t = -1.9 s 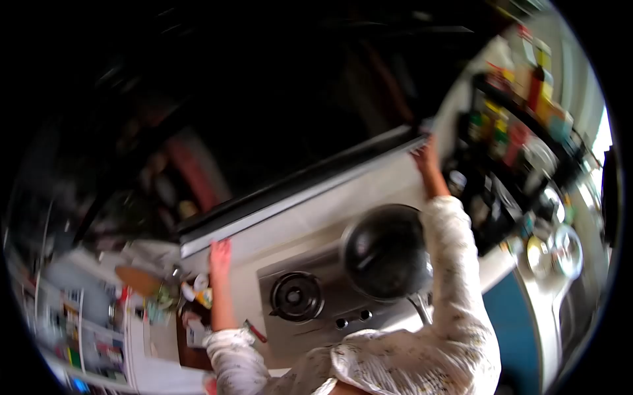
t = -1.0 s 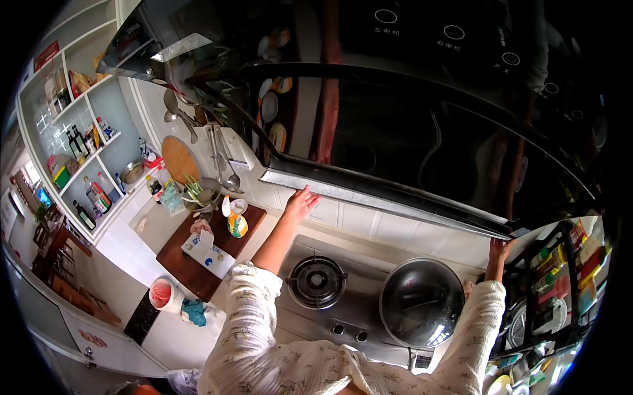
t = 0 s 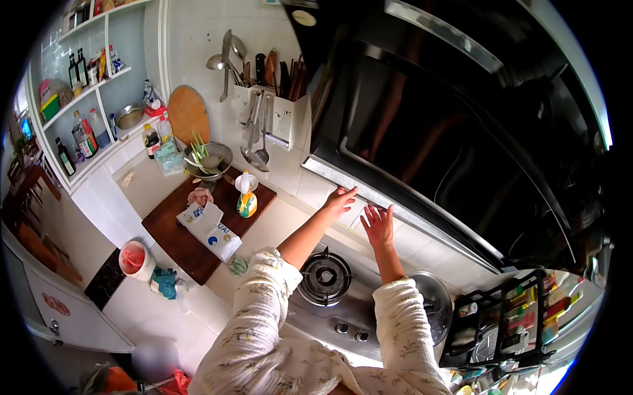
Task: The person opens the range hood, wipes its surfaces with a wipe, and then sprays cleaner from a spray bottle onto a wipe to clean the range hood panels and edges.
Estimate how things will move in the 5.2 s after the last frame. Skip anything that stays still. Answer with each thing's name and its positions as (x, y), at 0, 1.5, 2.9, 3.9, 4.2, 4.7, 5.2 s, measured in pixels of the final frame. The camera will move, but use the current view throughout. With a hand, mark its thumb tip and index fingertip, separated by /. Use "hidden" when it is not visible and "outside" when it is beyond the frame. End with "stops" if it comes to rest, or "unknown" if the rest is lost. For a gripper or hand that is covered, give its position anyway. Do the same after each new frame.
long metal grease tray: (401, 211) (376, 193) (350, 181) (349, 182) (351, 181) (352, 181) (356, 183)
left hand: (356, 189)/(351, 192) (307, 163)/(314, 150) (307, 165)/(308, 152) (308, 164)/(311, 150) (308, 164)/(312, 145) (306, 163)/(310, 144) (316, 161)/(312, 144)
right hand: (393, 206)/(376, 206) (393, 201)/(383, 208) (386, 201)/(380, 198) (386, 197)/(378, 195) (387, 199)/(380, 196) (389, 198)/(381, 195) (387, 195)/(384, 189)

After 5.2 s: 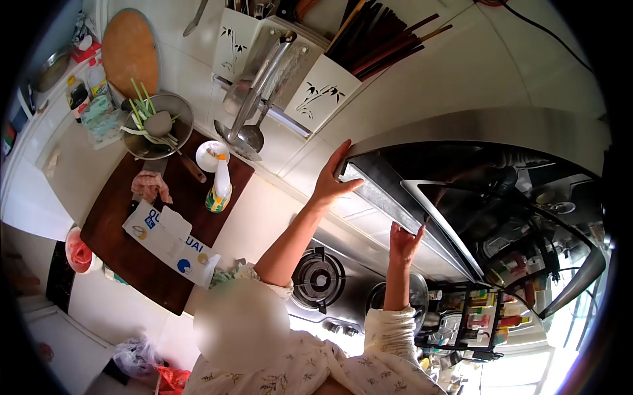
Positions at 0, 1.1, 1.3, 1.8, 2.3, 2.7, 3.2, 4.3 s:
long metal grease tray: (401, 214) (406, 219) (408, 219) (421, 236) (414, 225) (440, 252) stops
left hand: (363, 183)/(348, 141) (362, 182)/(351, 145) (362, 182)/(349, 142) (354, 181)/(351, 176) (326, 146)/(329, 155) (340, 154)/(346, 154) (336, 149)/(338, 154) (343, 152)/(347, 157)
right hand: (423, 225)/(417, 212) (422, 225)/(415, 213) (421, 223)/(415, 212) (423, 226)/(415, 220) (460, 291)/(456, 287) (478, 283)/(472, 273) (475, 280)/(475, 271) (476, 287)/(470, 273)

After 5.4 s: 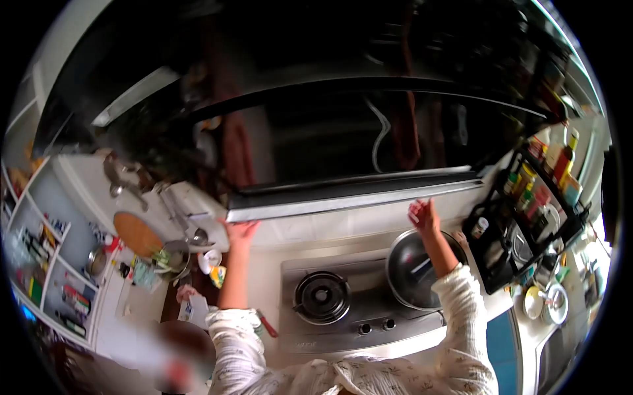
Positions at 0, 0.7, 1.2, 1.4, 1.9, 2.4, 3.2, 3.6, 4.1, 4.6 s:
long metal grease tray: (354, 201) (283, 209) (252, 209) (248, 206) (248, 207) (244, 208) (246, 210) (249, 210) (246, 210) (245, 215)
left hand: (215, 218)/(243, 206) (219, 219)/(242, 208) (229, 223)/(228, 203) (226, 224)/(225, 200) (228, 223)/(229, 200) (228, 223)/(222, 199) (226, 210)/(235, 204) (232, 207)/(237, 206) (225, 208)/(230, 210) (229, 211)/(231, 207)
right hand: (431, 198)/(416, 200) (259, 214)/(254, 213) (256, 214)/(254, 208) (258, 214)/(258, 208) (258, 214)/(261, 208) (253, 214)/(261, 207) (251, 214)/(254, 209) (254, 215)/(258, 210) (255, 216)/(260, 210) (255, 218)/(257, 215)

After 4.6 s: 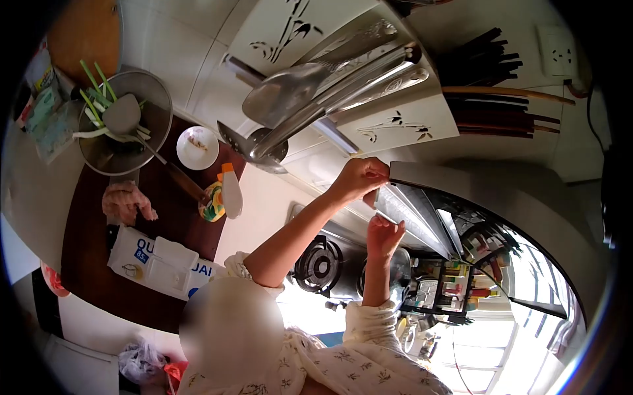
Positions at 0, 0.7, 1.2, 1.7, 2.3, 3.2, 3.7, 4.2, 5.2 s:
long metal grease tray: (410, 219) (410, 216) (409, 218) (407, 212) (407, 211) (420, 220) (424, 225) (424, 229) (426, 222)
left hand: (386, 181)/(390, 176) (386, 179)/(387, 178) (387, 216)/(396, 167) (392, 203)/(395, 155) (391, 200)/(397, 157) (404, 208)/(417, 191) (389, 191)/(390, 154) (414, 218)/(392, 202) (419, 208)/(405, 200)
right hand: (405, 220)/(397, 207) (408, 221)/(402, 206) (412, 221)/(406, 209) (414, 213)/(408, 199) (416, 209)/(411, 196) (413, 245)/(408, 232) (435, 261)/(431, 255) (447, 265)/(442, 261) (451, 256)/(449, 245)

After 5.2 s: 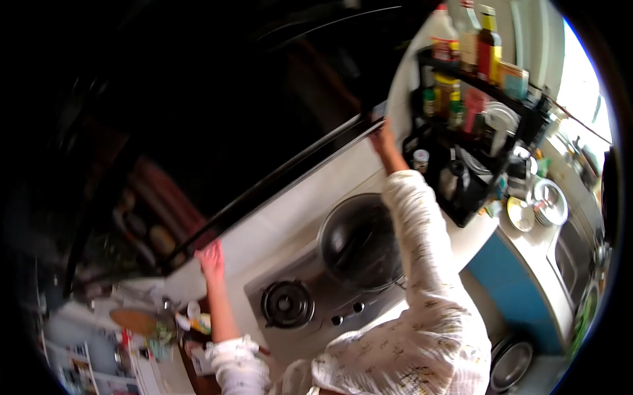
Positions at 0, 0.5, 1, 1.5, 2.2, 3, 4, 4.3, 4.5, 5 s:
long metal grease tray: (282, 185) (264, 198) (234, 221) (234, 221) (234, 221) hidden hidden hidden hidden hidden
crumpled off-white wipe: (167, 385) (167, 385) (167, 385) (167, 385) (167, 385) (168, 381) outside outside outside (176, 381)
left hand: (192, 251)/(209, 242) (200, 247)/(213, 243) (238, 330)/(249, 328) (197, 386)/(205, 375) outside (168, 383)/(165, 381) outside outside outside (166, 391)/(162, 388)
right hand: (389, 117)/(374, 116) (381, 123)/(373, 123) (331, 182)/(328, 187) (221, 353)/(225, 352) (228, 365)/(230, 366) (195, 388)/(197, 388) outside outside outside outside

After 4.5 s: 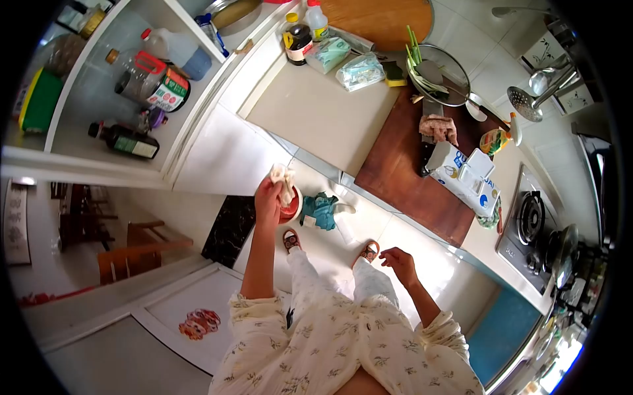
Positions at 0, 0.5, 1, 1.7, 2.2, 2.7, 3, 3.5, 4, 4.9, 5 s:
crumpled off-white wipe: (283, 183) (305, 117) stops
roll of white absorbent paper: (346, 230) (346, 230) (346, 230) (346, 230) (353, 220) (351, 234) (340, 253) (335, 269) (326, 281) (345, 260) (351, 244)
left hand: (280, 183)/(279, 175) (281, 120)/(275, 109) (302, 223)/(302, 218) (323, 215)/(321, 211) (332, 220)/(328, 208) (339, 218)/(333, 197) (334, 229)/(325, 214) (328, 257)/(322, 235) (313, 221)/(329, 227) (328, 240)/(330, 232) (327, 237)/(330, 231)
right hand: (386, 255)/(381, 255) (317, 239)/(317, 240) (326, 211)/(327, 213) (347, 215)/(351, 211) (349, 217)/(352, 208) (339, 235)/(339, 222) (335, 248)/(336, 237) (329, 240)/(330, 224) (316, 254)/(314, 238) (340, 230)/(337, 224) (352, 212)/(347, 207)

